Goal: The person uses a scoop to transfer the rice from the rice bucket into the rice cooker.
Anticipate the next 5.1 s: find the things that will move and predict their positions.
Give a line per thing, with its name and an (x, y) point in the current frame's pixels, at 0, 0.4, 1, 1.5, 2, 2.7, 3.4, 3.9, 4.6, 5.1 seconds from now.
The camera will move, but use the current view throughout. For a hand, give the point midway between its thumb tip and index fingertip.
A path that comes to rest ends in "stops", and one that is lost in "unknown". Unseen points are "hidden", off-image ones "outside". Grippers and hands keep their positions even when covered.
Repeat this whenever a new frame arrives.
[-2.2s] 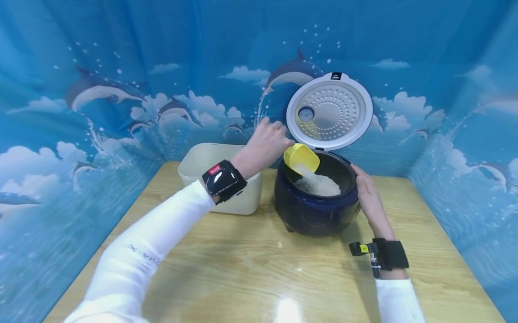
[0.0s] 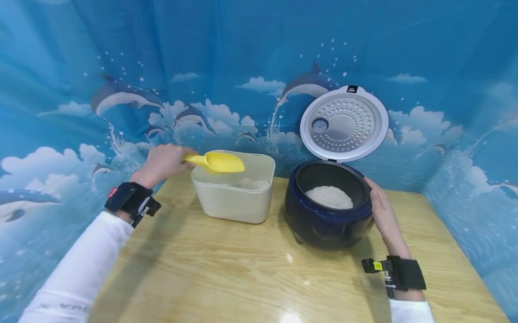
yellow plastic scoop: (219, 161) (219, 173) (227, 179) (231, 181) (225, 179) (227, 173) (227, 165) (263, 156) (314, 170) (315, 171)
left hand: (195, 161) (202, 164) (217, 175) (221, 178) (211, 176) (204, 173) (203, 168) (237, 159) (292, 162) (313, 145)

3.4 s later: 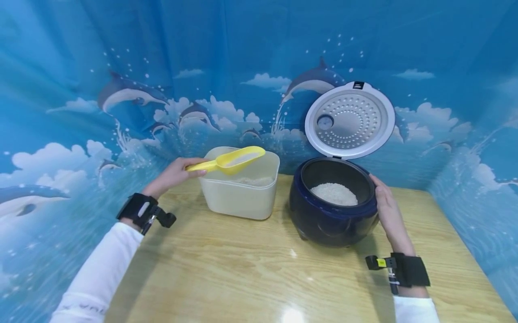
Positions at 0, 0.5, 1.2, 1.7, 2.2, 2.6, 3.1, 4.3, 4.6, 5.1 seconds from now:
yellow plastic scoop: (231, 161) (268, 153) (319, 168) (321, 168) (333, 171) (331, 170) (313, 156) (233, 175) (237, 177) (244, 180)
left hand: (208, 165) (242, 156) (297, 159) (319, 142) (317, 155) (306, 163) (282, 158) (217, 169) (228, 173) (235, 179)

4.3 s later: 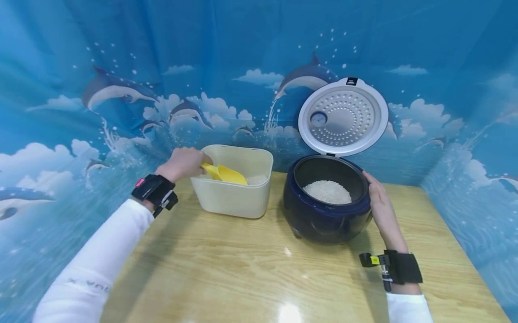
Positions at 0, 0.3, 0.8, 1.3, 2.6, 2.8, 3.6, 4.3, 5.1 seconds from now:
yellow plastic scoop: (226, 174) (230, 176) (237, 179) (237, 178) (226, 168) (223, 166) (223, 159) (266, 155) (321, 173)
left hand: (209, 168) (221, 172) (228, 178) (227, 177) (203, 166) (198, 166) (199, 170) (239, 160) (297, 164)

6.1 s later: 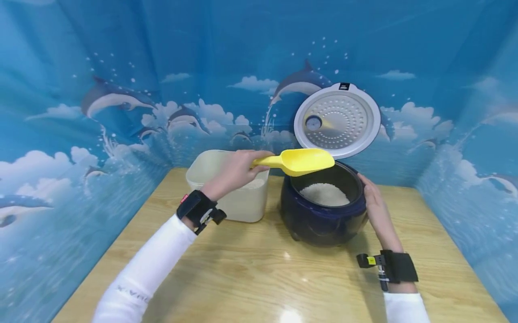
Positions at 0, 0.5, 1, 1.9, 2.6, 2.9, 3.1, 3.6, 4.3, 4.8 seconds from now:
yellow plastic scoop: (299, 161) (236, 160) (207, 175) (226, 182) (225, 181) (222, 180) (219, 179) (222, 176) (222, 168) (230, 167)
left hand: (270, 162) (212, 161) (188, 168) (215, 180) (215, 179) (210, 178) (205, 178) (201, 174) (196, 173) (204, 171)

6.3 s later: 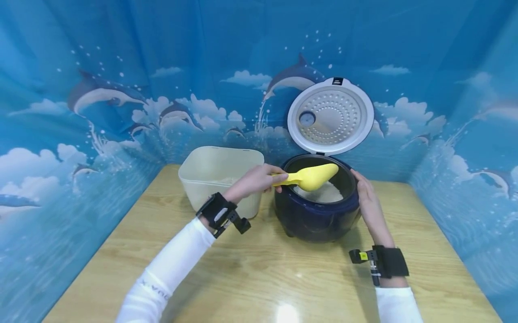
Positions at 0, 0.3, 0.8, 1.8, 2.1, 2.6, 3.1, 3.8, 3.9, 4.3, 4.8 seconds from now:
yellow plastic scoop: (310, 177) (310, 171) (310, 168) (306, 170) (310, 170) (300, 157) (219, 139) (217, 176) (220, 176) (224, 178) (224, 181)
left hand: (287, 178) (286, 174) (284, 172) (279, 167) (281, 163) (267, 158) (193, 147) (204, 168) (208, 169) (212, 175) (214, 180)

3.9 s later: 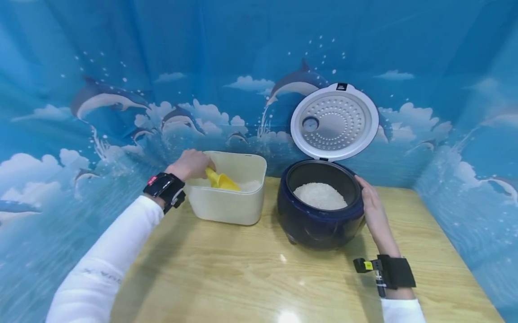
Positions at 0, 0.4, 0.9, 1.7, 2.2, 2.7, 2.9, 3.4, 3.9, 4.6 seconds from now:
yellow plastic scoop: (222, 181) (226, 183) (226, 185) (220, 177) (213, 172) (217, 166) (230, 166) (296, 165) (320, 172) (311, 170)
left hand: (210, 174) (214, 180) (216, 185) (197, 173) (187, 171) (189, 170) (201, 167) (268, 158) (303, 154) (279, 164)

